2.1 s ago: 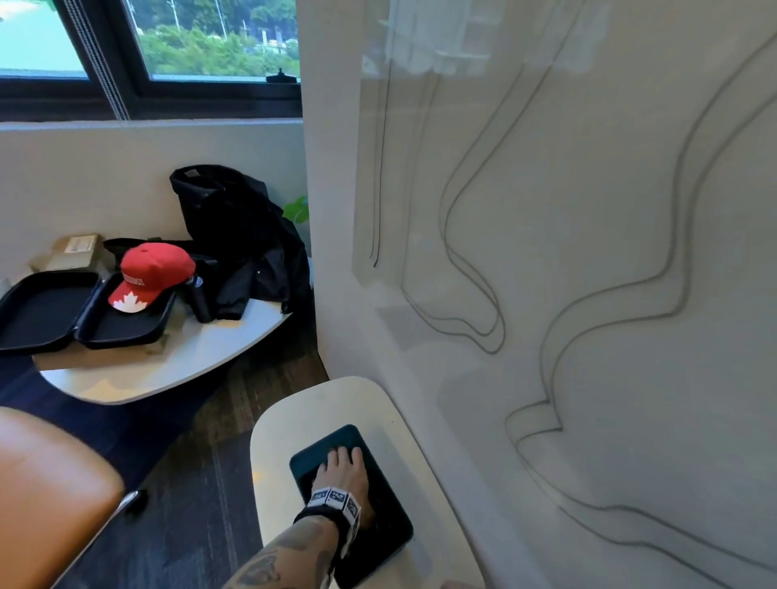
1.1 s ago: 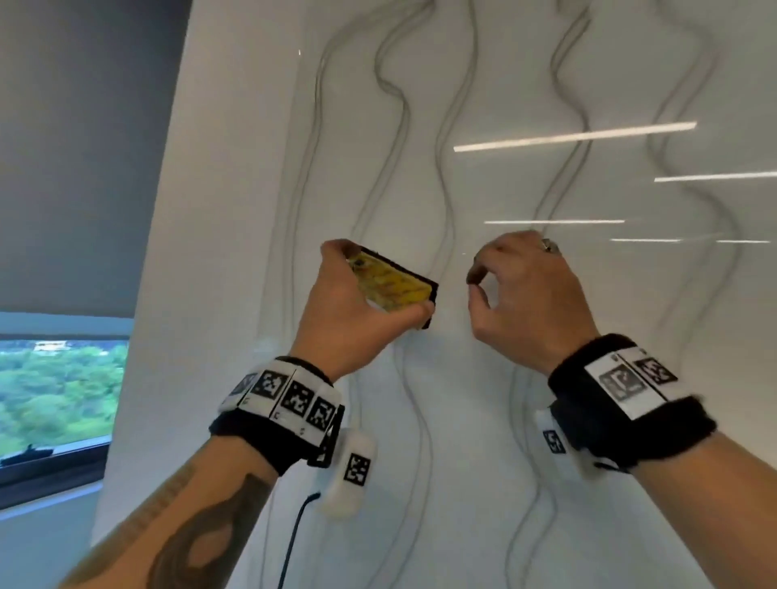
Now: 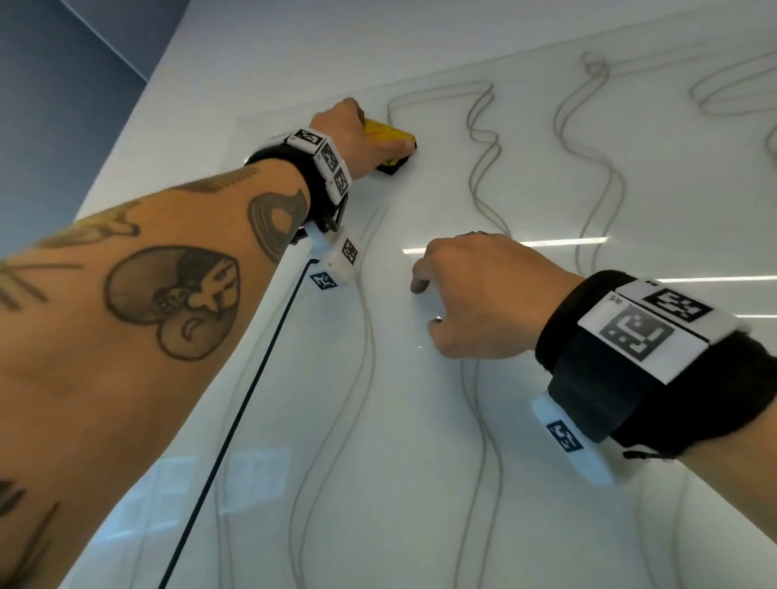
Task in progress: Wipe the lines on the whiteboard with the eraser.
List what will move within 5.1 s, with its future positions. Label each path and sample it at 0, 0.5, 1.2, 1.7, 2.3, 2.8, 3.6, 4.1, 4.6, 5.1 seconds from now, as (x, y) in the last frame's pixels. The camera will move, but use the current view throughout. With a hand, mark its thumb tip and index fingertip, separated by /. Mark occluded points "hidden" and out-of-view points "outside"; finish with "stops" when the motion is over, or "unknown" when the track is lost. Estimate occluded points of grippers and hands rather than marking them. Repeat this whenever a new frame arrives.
yellow and black whiteboard eraser: (387, 141) (406, 108) (461, 107) (448, 103) (389, 146) (316, 156) (322, 120) (261, 146) (233, 169) (267, 134)
left hand: (417, 141)/(364, 123) (431, 117)/(396, 80) (450, 129)/(471, 72) (422, 134)/(467, 85) (375, 184)/(393, 130) (305, 193)/(316, 141) (307, 145)/(322, 104) (246, 173)/(266, 134) (207, 193)/(234, 159) (239, 159)/(266, 129)
right hand: (438, 327)/(423, 300) (425, 324)/(420, 301) (433, 335)/(420, 305) (433, 340)/(420, 306) (442, 363)/(431, 330) (398, 352)/(413, 338) (342, 320)/(348, 319) (384, 313)/(384, 318) (387, 326)/(388, 329) (367, 334)/(370, 335)

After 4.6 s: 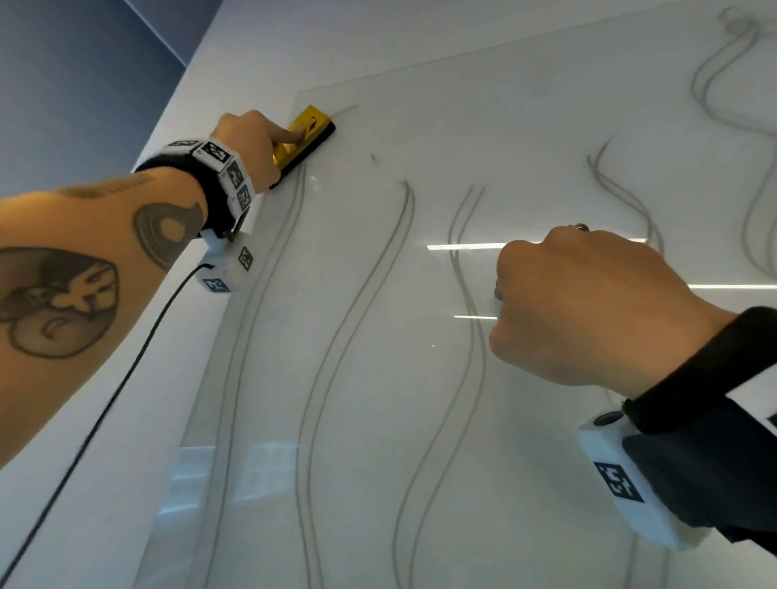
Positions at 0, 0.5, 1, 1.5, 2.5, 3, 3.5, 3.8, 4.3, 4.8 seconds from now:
yellow and black whiteboard eraser: (300, 141) (339, 103) (380, 139) (337, 160) (497, 182) (510, 141) (422, 209) (582, 98) (602, 181) (670, 143)
left hand: (271, 166)/(300, 130) (307, 129)/(336, 97) (346, 163)/(380, 129) (315, 188)/(327, 150) (449, 215)/(497, 171) (387, 268)/(373, 160) (364, 305)/(358, 185) (422, 274)/(407, 157) (572, 255)/(524, 140) (592, 247)/(568, 144)
right hand: (528, 314)/(533, 317) (498, 323)/(509, 325) (506, 322)/(513, 324) (530, 340)/(528, 341) (531, 212)/(524, 191) (529, 170)/(535, 142) (457, 220)/(445, 209) (601, 132)/(605, 108) (635, 214)/(621, 182) (693, 173)/(690, 153)

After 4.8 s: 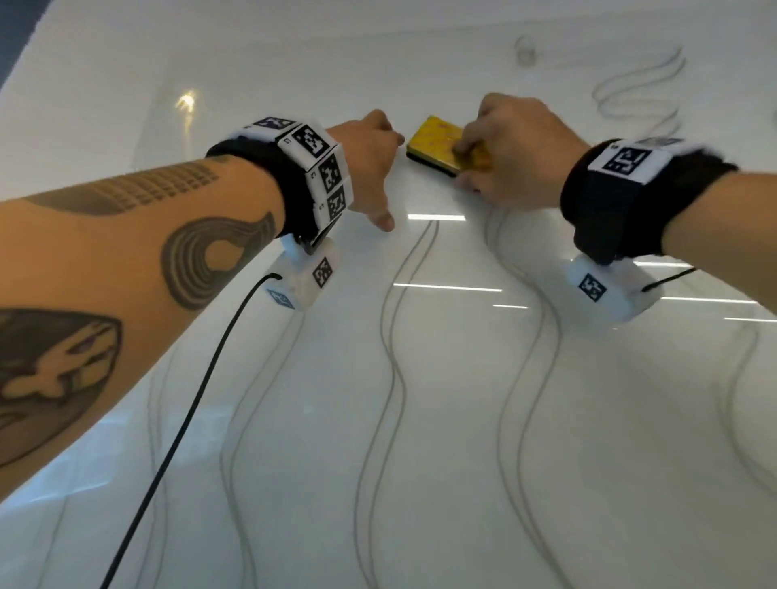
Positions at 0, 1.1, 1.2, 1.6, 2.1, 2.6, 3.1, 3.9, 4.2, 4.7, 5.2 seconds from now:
yellow and black whiteboard eraser: (447, 149) (574, 40) (596, 23) (631, 52) (592, 107) (612, 116) (589, 118) (665, 148) (644, 195) (769, 160) outside
left hand: (393, 226)/(389, 140) (389, 230)/(383, 159) (387, 229)/(385, 159) (431, 199)/(440, 105) (444, 169)/(448, 135) (435, 158)/(455, 123) (438, 172)/(461, 127) (442, 177)/(455, 125) (517, 166)/(536, 103) (667, 150)/(681, 95) (694, 164)/(698, 124)
right hand: (458, 174)/(464, 158) (576, 53)/(607, 36) (610, 24)/(641, 5) (628, 83)/(659, 69) (614, 133)/(618, 120) (634, 142)/(623, 122) (614, 141)/(609, 126) (686, 177)/(673, 151) (671, 225)/(652, 202) outside/(765, 173) outside

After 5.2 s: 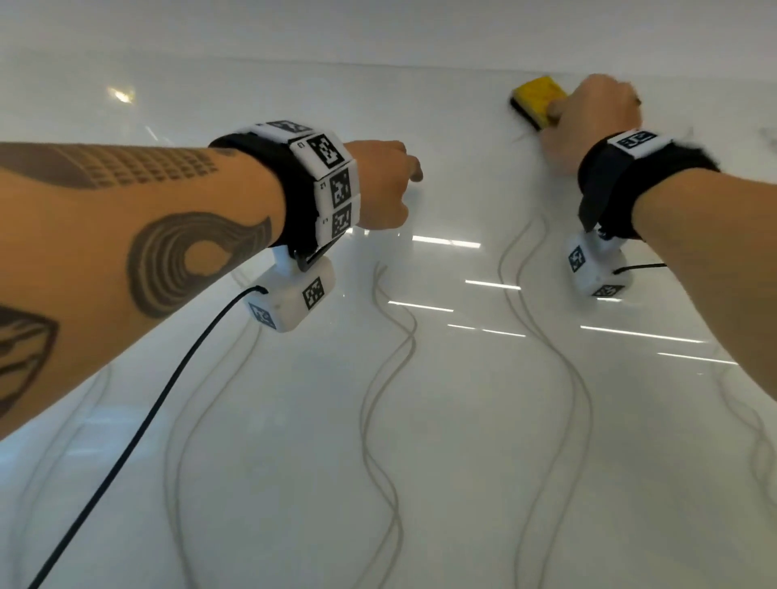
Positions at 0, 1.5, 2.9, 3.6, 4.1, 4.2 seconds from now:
yellow and black whiteboard eraser: (541, 103) (499, 216) (644, 230) (688, 109) (732, 111) (722, 108)
left hand: (392, 198)/(416, 165) (392, 188)/(411, 172) (617, 244)/(570, 175) (603, 284)/(571, 193) stops
right hand: (550, 130)/(561, 126) (511, 250)/(506, 230) (658, 265)/(642, 235) (680, 137)/(707, 127) (727, 136)/(744, 125) (720, 132)/(737, 124)

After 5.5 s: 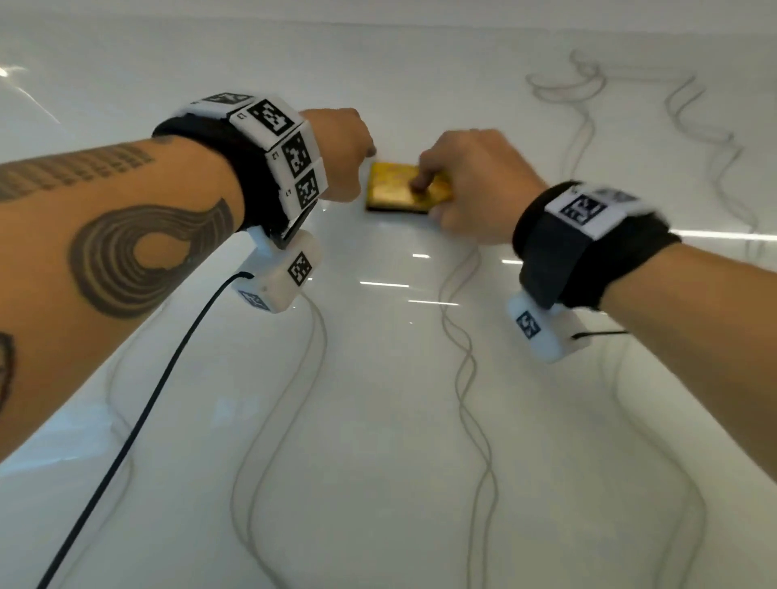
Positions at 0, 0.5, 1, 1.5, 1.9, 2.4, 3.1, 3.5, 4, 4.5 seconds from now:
yellow and black whiteboard eraser: (408, 188) (533, 189) (551, 164) (562, 93) (565, 79) (669, 79) (738, 62) (666, 78) (732, 107) (730, 135)
left hand: (338, 175)/(367, 142) (432, 182)/(456, 144) (488, 163)/(490, 173) (479, 161)/(483, 152) (487, 160)/(472, 168) (526, 162)/(508, 146) (555, 204)/(539, 155) (539, 189)/(547, 136) (542, 192)/(538, 146) (541, 202)/(537, 155)
right hand: (442, 206)/(416, 190) (561, 211)/(542, 188) (577, 181)/(559, 162) (578, 108)/(575, 82) (576, 93)/(576, 66) (685, 93)/(683, 63) (755, 81)/(764, 69) (700, 107)/(684, 70) (758, 136)/(732, 103) (761, 170)/(735, 136)

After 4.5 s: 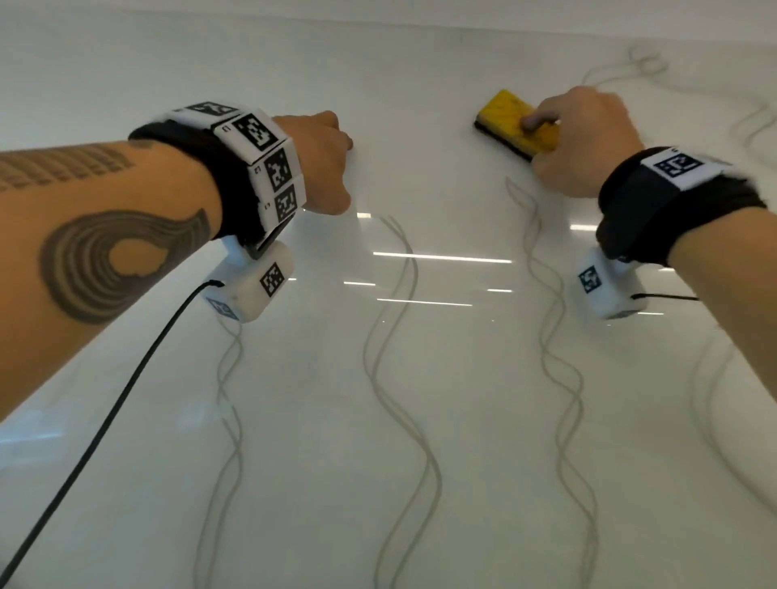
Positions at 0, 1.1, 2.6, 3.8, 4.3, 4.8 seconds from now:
yellow and black whiteboard eraser: (517, 126) (668, 187) (677, 55) outside outside outside
left hand: (333, 190)/(341, 145) (506, 161)/(481, 126) (527, 154)/(524, 138) (522, 152)/(516, 138) (514, 179)/(518, 143) (637, 171)/(626, 141)
right hand: (543, 160)/(526, 128) (689, 219)/(670, 184) (675, 81)/(693, 78) outside outside outside

